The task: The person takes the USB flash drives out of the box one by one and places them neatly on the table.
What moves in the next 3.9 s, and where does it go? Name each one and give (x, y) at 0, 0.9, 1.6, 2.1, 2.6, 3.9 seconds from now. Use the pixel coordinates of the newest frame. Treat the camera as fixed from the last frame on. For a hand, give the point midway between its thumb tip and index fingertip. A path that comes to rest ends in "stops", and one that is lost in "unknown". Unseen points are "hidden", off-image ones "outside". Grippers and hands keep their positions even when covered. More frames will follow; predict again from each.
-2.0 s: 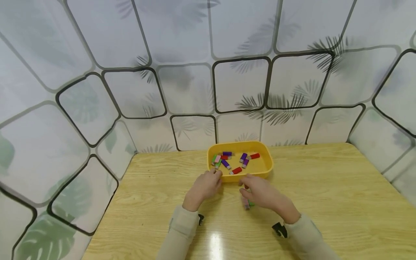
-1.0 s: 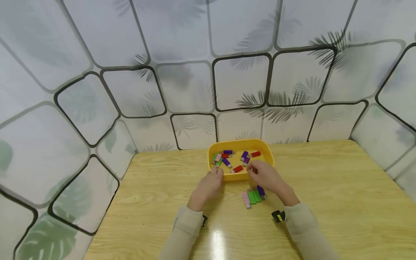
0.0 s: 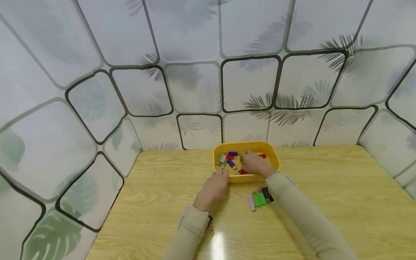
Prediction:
right hand: (241, 163) (242, 164) (243, 164) (243, 166) (241, 162) (238, 190)

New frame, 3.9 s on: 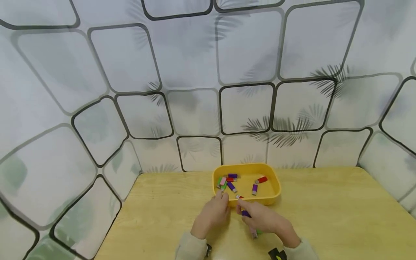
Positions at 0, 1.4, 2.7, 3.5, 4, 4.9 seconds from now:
dark purple USB flash drive: (246, 214) (243, 226) (245, 230) stops
right hand: (238, 215) (240, 232) (244, 232) (242, 231) (237, 212) (247, 190)

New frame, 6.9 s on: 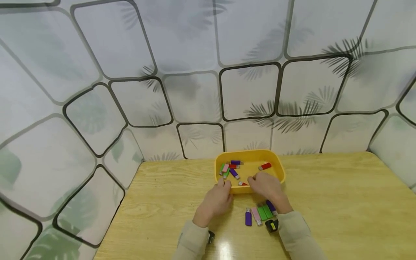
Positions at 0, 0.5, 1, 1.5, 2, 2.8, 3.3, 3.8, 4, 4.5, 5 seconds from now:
shiny violet USB flash drive: hidden (266, 168) (263, 167) (247, 188) (236, 219) (234, 221) (241, 214) stops
right hand: (253, 183) (262, 168) (261, 168) (243, 185) (233, 218) (230, 217) (238, 217) (241, 215) (240, 214) (240, 211) (244, 187)

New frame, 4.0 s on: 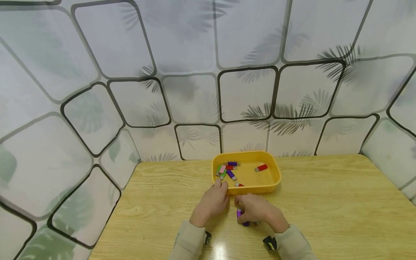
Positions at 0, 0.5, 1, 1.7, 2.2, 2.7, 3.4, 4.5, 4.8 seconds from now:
dark purple USB flash drive: (231, 175) (231, 175) (231, 175) (231, 175) (231, 175) (230, 175) (231, 178) (233, 183) (233, 184)
right hand: (236, 214) (237, 212) (241, 188) (245, 182) (234, 178) (231, 179) (231, 183) (233, 183) (236, 183)

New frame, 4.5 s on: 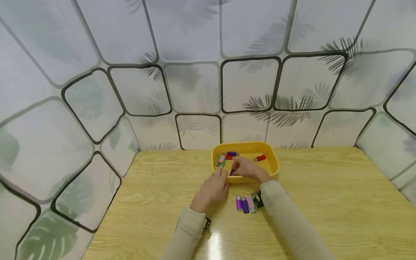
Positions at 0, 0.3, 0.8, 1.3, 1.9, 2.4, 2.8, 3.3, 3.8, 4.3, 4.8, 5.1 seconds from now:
red USB flash drive: hidden hidden hidden hidden (277, 174) (257, 176) (244, 185) (237, 205) (235, 201) (226, 204) (227, 205) (225, 208)
right hand: (232, 173) (235, 172) (235, 170) (238, 159) (283, 166) (258, 162) (236, 172) (227, 193) (227, 191) (226, 193) (226, 193) (225, 197)

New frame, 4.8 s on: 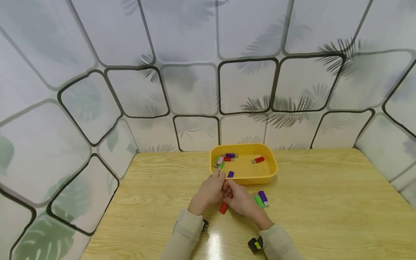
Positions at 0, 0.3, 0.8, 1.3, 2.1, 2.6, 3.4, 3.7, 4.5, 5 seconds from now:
red USB flash drive: (224, 207) (223, 210) (226, 210) (229, 209) (230, 205) stops
right hand: (223, 194) (223, 199) (224, 206) (228, 205) (227, 204) (229, 205) (231, 207) (231, 207) (251, 183) (253, 179)

